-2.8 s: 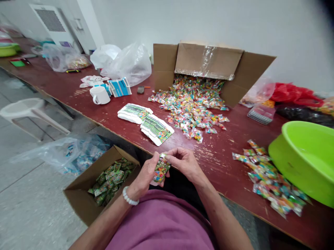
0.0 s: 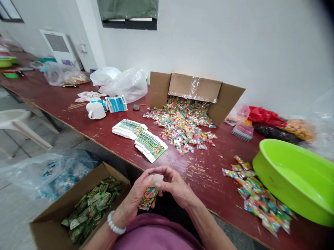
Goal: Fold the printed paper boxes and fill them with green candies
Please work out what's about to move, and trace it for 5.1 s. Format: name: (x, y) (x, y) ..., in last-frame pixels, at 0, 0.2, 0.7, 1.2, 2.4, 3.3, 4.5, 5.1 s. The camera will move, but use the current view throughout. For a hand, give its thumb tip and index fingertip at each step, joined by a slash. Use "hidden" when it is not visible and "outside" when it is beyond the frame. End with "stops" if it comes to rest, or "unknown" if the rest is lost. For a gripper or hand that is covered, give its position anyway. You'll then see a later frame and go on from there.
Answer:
green printed paper box: hidden hidden hidden hidden hidden hidden (158, 156) (157, 191)
left hand: (154, 175)/(160, 172) (151, 172)/(159, 171) (149, 171)/(154, 168) (147, 171)/(155, 168) (153, 175)/(161, 170) (150, 170)/(155, 167) (134, 166)/(131, 156) (158, 203)/(171, 193)
right hand: (156, 186)/(154, 173) (154, 183)/(155, 180) (155, 182)/(156, 179) (157, 179)/(157, 175) (153, 184)/(153, 184) (147, 205)/(149, 172) (168, 149)/(169, 151) (161, 171)/(157, 163)

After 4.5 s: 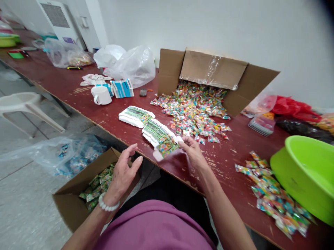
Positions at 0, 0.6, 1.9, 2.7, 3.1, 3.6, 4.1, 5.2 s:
green printed paper box: (167, 147) (168, 188) (164, 177) (167, 179) (169, 170) (180, 166) (196, 164) (173, 176)
green printed paper box: hidden hidden hidden hidden hidden (168, 167) (171, 141) (178, 149)
left hand: (142, 156)/(138, 146) (171, 203)/(183, 188) (182, 190)/(177, 188) (180, 198)/(173, 184) (183, 192)/(174, 170) (176, 170)/(176, 173) (178, 145)/(169, 132) (186, 188)/(181, 193)
right hand: (178, 140)/(179, 142) (173, 167)/(168, 156) (167, 180)/(161, 172) (171, 175)/(161, 163) (164, 182)/(162, 162) (178, 172)/(172, 157) (191, 162)/(193, 148) (181, 167)/(177, 164)

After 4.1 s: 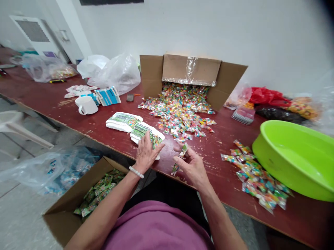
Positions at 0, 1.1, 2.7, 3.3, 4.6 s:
green printed paper box: (180, 159) (157, 173) (159, 183) (159, 183) (160, 177)
green printed paper box: (155, 141) (161, 147) stops
left hand: (163, 143)/(154, 133) (169, 182)/(166, 188) (169, 203)/(168, 191) unknown
right hand: (174, 158)/(177, 145) (163, 164)/(161, 161) (164, 189)/(163, 186) (164, 200)/(159, 192) (165, 166)/(165, 164)

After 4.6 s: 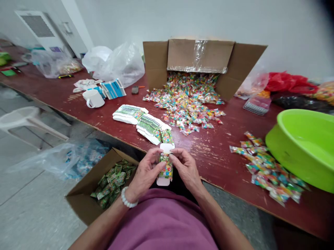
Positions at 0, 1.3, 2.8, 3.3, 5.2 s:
green printed paper box: (165, 167) (162, 176) (142, 175) (162, 170) (154, 173)
wrapped candy: hidden hidden (189, 132) (172, 154) hidden
left hand: (168, 163)/(165, 152) (160, 156)/(171, 157) (146, 173)/(147, 167) (169, 172)/(171, 162) (154, 163)/(162, 158)
right hand: (171, 156)/(171, 154) (163, 159)/(165, 162) (186, 135)/(186, 134) (176, 151)/(177, 151) unknown

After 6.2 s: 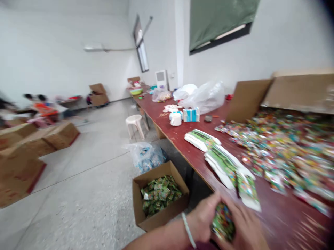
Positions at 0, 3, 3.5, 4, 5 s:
green printed paper box: (247, 189) (224, 204) (223, 207) (213, 220) (195, 202)
left hand: (220, 191)/(234, 211) (224, 200)/(224, 195) (223, 196)/(241, 209) (220, 192)/(234, 209) (205, 208)/(206, 204)

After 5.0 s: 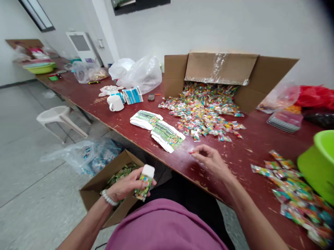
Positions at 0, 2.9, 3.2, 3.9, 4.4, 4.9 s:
green printed paper box: (144, 184) hidden (154, 184) hidden hidden hidden
green printed paper box: hidden hidden hidden (174, 140) (165, 169) (164, 191)

